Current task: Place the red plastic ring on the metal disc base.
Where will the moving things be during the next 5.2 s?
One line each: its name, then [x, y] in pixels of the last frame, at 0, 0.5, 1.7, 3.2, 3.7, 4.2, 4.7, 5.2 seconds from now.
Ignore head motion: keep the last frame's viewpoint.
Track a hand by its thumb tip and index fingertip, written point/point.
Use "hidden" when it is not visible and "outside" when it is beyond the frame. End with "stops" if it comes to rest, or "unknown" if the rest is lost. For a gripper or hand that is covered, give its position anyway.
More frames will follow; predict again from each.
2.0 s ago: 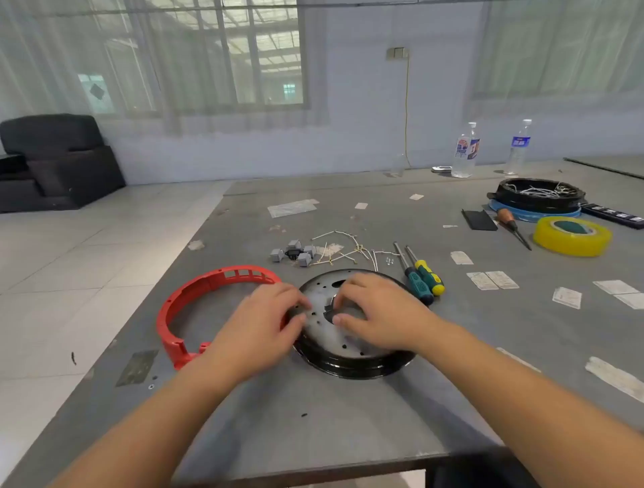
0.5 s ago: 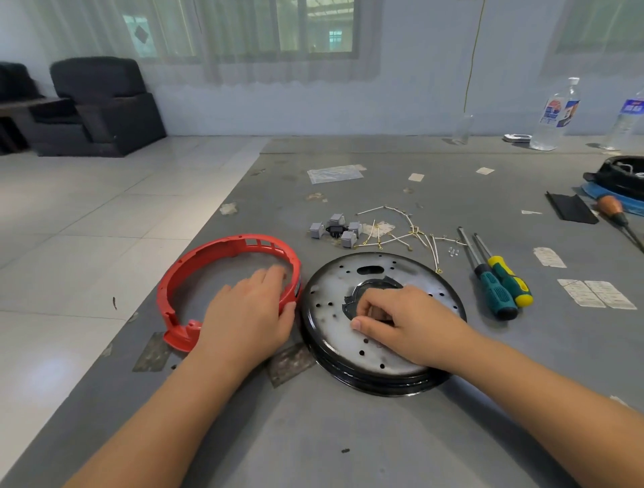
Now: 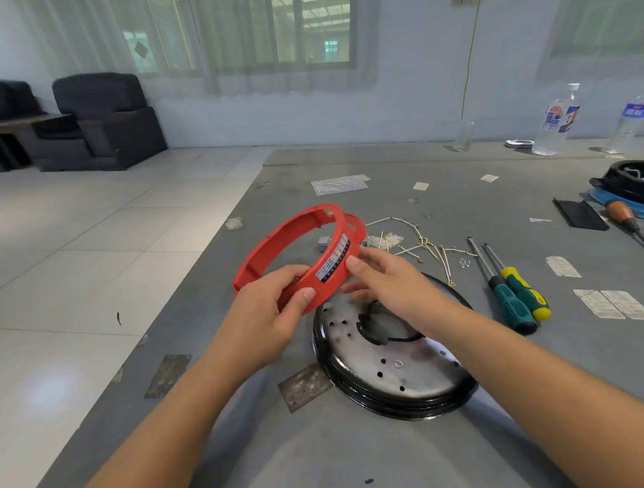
red plastic ring: [300, 260] [339, 271] [313, 281] [263, 278] [269, 298] [289, 307] [306, 306] [314, 305]
black-rimmed metal disc base: [395, 342] [395, 342] [395, 342] [398, 338] [421, 342] [400, 304] [355, 279] [274, 239]
left hand: [309, 288]/[319, 274] [342, 289]/[346, 284] [255, 277]/[263, 266] [264, 324]/[275, 316] [266, 343]/[275, 342] [306, 294]/[310, 321] [307, 276]/[321, 271] [247, 237]/[244, 219]
right hand: [345, 262]/[339, 261] [388, 250]/[381, 241] [370, 261]/[367, 260] [391, 300]/[365, 268] [414, 300]/[373, 273] [402, 270]/[375, 237] [357, 253]/[363, 228] [364, 263]/[364, 251]

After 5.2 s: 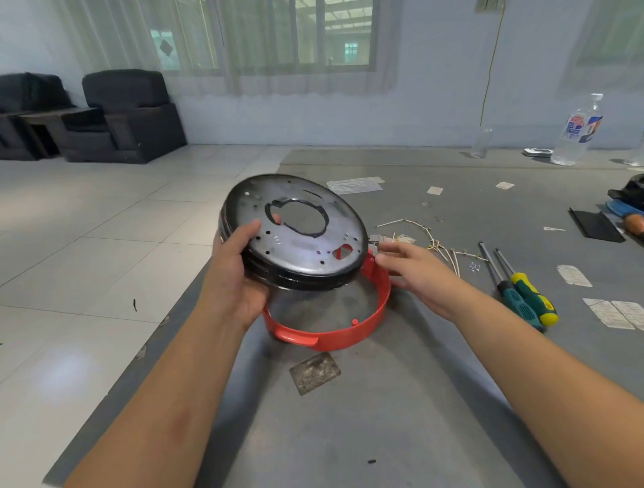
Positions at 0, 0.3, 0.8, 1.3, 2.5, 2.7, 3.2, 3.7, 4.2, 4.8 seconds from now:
red plastic ring: [327, 296] [327, 295] [356, 306] [356, 306] [356, 306] [356, 306] [356, 306] [356, 306] [356, 306] [346, 325]
black-rimmed metal disc base: [294, 230] [298, 196] [322, 271] [330, 283] [366, 303] [364, 305] [356, 307] [344, 303] [335, 299] [327, 285]
left hand: [267, 229]/[265, 212] [295, 233]/[293, 212] [328, 324]/[351, 297] [325, 291]/[334, 288] [306, 276]/[315, 259] [304, 274]/[312, 256] [380, 295]/[382, 288] [387, 333]/[378, 308] [403, 301]/[379, 284] [389, 326]/[387, 285]
right hand: [376, 260]/[376, 249] [385, 282]/[367, 260] [408, 232]/[389, 256] [393, 282]/[377, 271] [423, 282]/[397, 269] [424, 283]/[398, 270] [419, 283]/[397, 265] [408, 294]/[385, 277] [398, 256]/[373, 276] [405, 306]/[385, 275]

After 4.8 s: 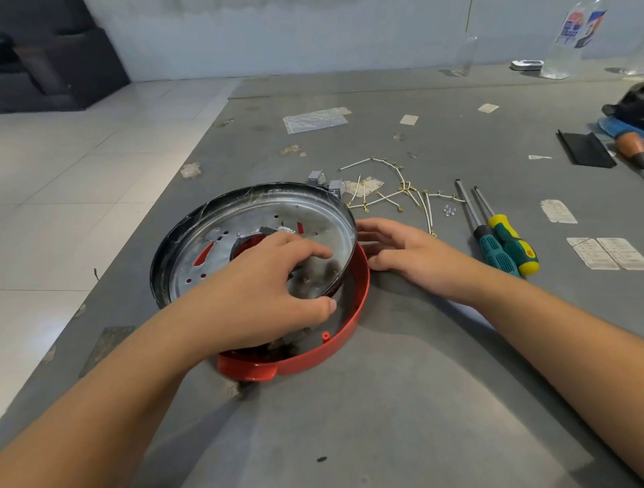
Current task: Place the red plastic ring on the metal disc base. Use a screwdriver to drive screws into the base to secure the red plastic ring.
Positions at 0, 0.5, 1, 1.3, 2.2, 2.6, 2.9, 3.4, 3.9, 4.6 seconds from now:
red plastic ring: [286, 308] [288, 304] [283, 297] [283, 295] stops
black-rimmed metal disc base: [254, 262] [259, 263] [266, 268] [265, 271] [267, 268] [266, 268] [265, 269] [266, 268] [268, 273] [268, 273]
left hand: [337, 306]/[340, 249] [328, 331]/[340, 261] [326, 336]/[347, 286] [324, 343]/[349, 295] [316, 354]/[347, 288] [317, 354]/[347, 286] [317, 355]/[346, 289] [329, 366]/[344, 286] [318, 285]/[336, 290] [316, 262]/[335, 262]
right hand: [367, 268]/[342, 232] [363, 304]/[361, 271] [362, 300]/[352, 205] [358, 302]/[348, 206] [362, 302]/[345, 221] [360, 302]/[345, 220] [361, 303]/[344, 222] [357, 298]/[341, 217] [455, 186]/[451, 181] [457, 194]/[455, 197]

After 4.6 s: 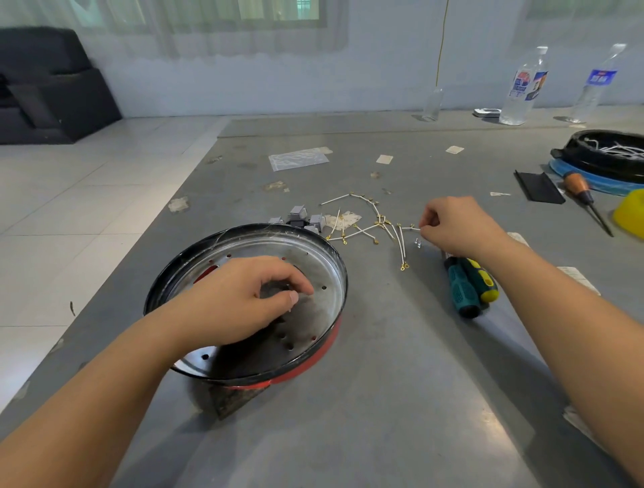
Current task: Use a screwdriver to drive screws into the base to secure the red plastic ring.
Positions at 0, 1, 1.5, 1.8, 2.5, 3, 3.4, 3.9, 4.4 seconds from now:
green and yellow screwdriver: [473, 270] [473, 270] [473, 270] [478, 275] [416, 227] [375, 263] [374, 263] [368, 262] [336, 248]
small metal screw: hidden [329, 258] hidden hidden hidden [292, 230] [293, 231] [287, 237] [282, 241]
left hand: [294, 293]/[312, 293] [323, 257]/[329, 258] [322, 247]/[324, 248] [336, 247]/[334, 252] [316, 233]/[318, 234] [289, 236]/[296, 227] [289, 241]/[300, 230] [283, 240]/[290, 236] [258, 235]/[258, 232]
right hand: [426, 228]/[425, 230] [333, 258]/[336, 237] [428, 234]/[423, 232] [460, 247]/[450, 246] [413, 224]/[404, 216] [371, 259]/[356, 251] [370, 258]/[355, 250] [365, 258]/[350, 251] [344, 236]/[331, 225]

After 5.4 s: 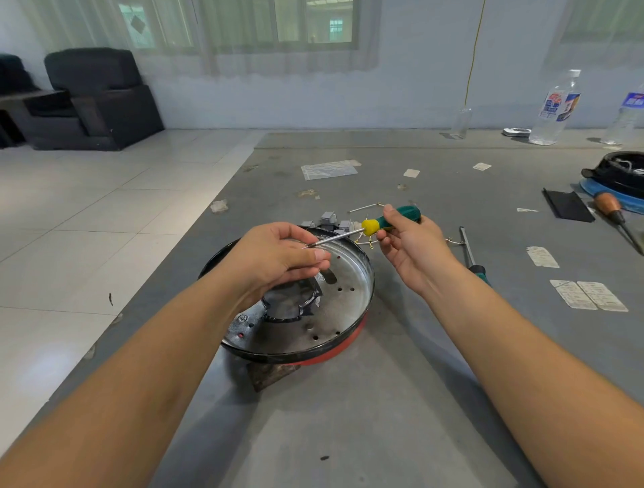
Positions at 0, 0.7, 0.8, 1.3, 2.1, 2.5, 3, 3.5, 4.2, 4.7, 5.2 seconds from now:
green and yellow screwdriver: [369, 227] [376, 229] [378, 228] [380, 215] [376, 231] [370, 230] [361, 231] stops
small metal screw: [308, 247] [313, 255] [318, 261] [323, 270] [345, 314] [346, 311] [344, 316] [346, 318] [346, 320] [345, 320] hidden
left hand: [323, 256]/[314, 245] [327, 331]/[308, 294] [330, 367]/[311, 302] [331, 344]/[317, 292] [332, 346]/[323, 290] [330, 350]/[322, 290] [331, 351]/[332, 288] [335, 349]/[334, 287] [335, 352]/[335, 287] [341, 319]/[336, 285] [351, 316]/[343, 304]
right hand: [384, 207]/[386, 214] [390, 206]/[394, 214] [390, 203]/[400, 210] [391, 184]/[408, 183] [378, 192]/[393, 172] [373, 191]/[389, 164] [364, 192]/[378, 166] [363, 193]/[377, 165] [361, 193]/[377, 163] [363, 192]/[376, 164] [365, 189]/[376, 165]

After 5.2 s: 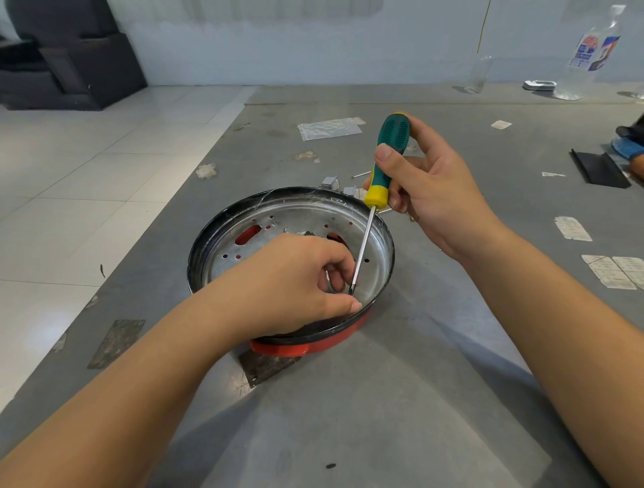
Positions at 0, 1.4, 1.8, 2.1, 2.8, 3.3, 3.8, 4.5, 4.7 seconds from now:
green and yellow screwdriver: [376, 198] [387, 201] [387, 198] [378, 202] [370, 206] [364, 213] [363, 216] [356, 228] [360, 224]
left hand: [360, 303]/[351, 288] [354, 308]/[361, 304] [356, 303]/[360, 301] [354, 309]/[353, 301] [343, 312]/[353, 302] [344, 311]/[353, 301] [366, 293]/[364, 285] [360, 332]/[356, 295] [350, 334]/[352, 288]
right hand: [379, 147]/[393, 116] [391, 155]/[399, 138] [390, 151]/[401, 131] [382, 150]/[397, 112] [370, 153]/[387, 94] [349, 164]/[358, 82] [372, 129]/[332, 94] [309, 130]/[321, 150] [335, 89]/[336, 141]

